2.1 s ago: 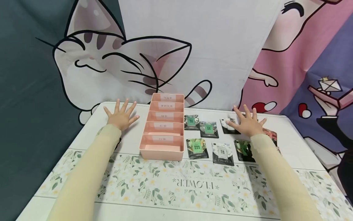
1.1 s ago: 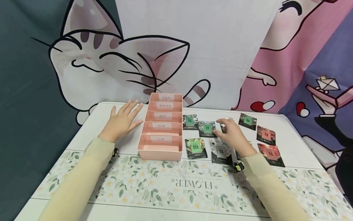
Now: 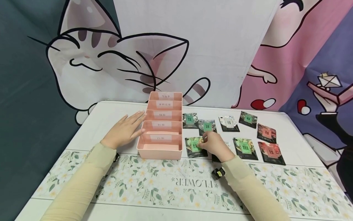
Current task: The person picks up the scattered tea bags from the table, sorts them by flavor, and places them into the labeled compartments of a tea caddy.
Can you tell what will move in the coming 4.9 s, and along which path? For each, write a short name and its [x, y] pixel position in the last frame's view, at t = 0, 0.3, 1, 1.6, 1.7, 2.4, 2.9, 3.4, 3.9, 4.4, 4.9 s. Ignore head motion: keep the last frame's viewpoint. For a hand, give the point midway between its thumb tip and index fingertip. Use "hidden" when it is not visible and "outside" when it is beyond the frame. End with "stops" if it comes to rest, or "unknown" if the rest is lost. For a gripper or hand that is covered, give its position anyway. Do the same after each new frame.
light green and yellow tea bag: [196, 147] [196, 146] [195, 148] [195, 147] [196, 145] [197, 134] [200, 121] [198, 110] [194, 98] [184, 88] [172, 88]
right hand: [201, 145] [200, 145] [199, 143] [199, 140] [200, 138] [205, 130] [209, 119] [207, 108] [203, 97] [192, 88] [180, 86]

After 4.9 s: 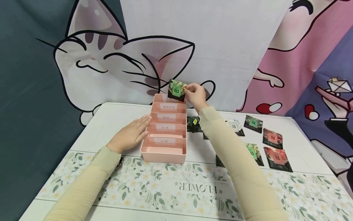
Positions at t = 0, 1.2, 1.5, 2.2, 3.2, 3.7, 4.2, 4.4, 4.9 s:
light green and yellow tea bag: [177, 90] [175, 99] stops
teal green tea bag with white flowers: [191, 124] [191, 124] [191, 124] [191, 124] [194, 123] [195, 123] [197, 115] [200, 113] [200, 104]
right hand: [185, 89] [186, 95] [189, 97] [201, 113] [200, 117] [200, 115] [205, 109] [207, 106] [208, 98]

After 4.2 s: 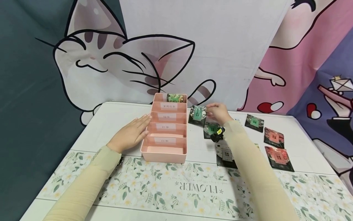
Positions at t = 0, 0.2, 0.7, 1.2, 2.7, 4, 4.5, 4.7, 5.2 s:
teal green tea bag with white flowers: [197, 115] [200, 112] [200, 103] [195, 96] [174, 103] [173, 112] stops
right hand: [206, 108] [208, 105] [209, 98] [204, 90] [181, 96] [201, 108] [210, 118] [213, 119] [218, 124]

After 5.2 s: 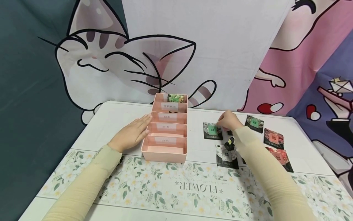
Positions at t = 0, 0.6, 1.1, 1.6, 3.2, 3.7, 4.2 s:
green and grey tea bag: [212, 131] [213, 131] [211, 132] [212, 133] [205, 114] [199, 107] [188, 103]
right hand: [218, 124] [218, 127] [218, 129] [217, 129] [215, 110] [210, 104] [200, 100]

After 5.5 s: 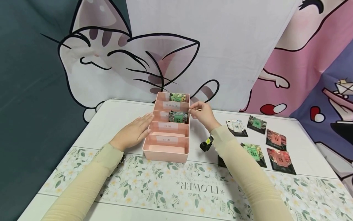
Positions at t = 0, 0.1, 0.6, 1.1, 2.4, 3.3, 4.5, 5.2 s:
white and black tea bag: [237, 128] [237, 128] [237, 128] [237, 128] [237, 128] [235, 128] [232, 129] [227, 122]
right hand: [189, 110] [190, 110] [195, 111] [204, 114] [241, 120] [241, 127] [239, 124] [235, 121]

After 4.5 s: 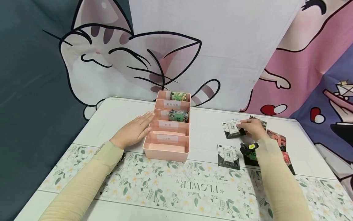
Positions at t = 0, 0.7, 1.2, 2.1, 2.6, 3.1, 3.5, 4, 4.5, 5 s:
white and black tea bag: [233, 128] [228, 122] [221, 118] [201, 116] [187, 120] [179, 130] [178, 135] [176, 145] stops
right hand: [239, 124] [236, 120] [231, 119] [214, 115] [199, 119] [189, 128] [188, 133] [187, 135] [195, 133] [211, 137]

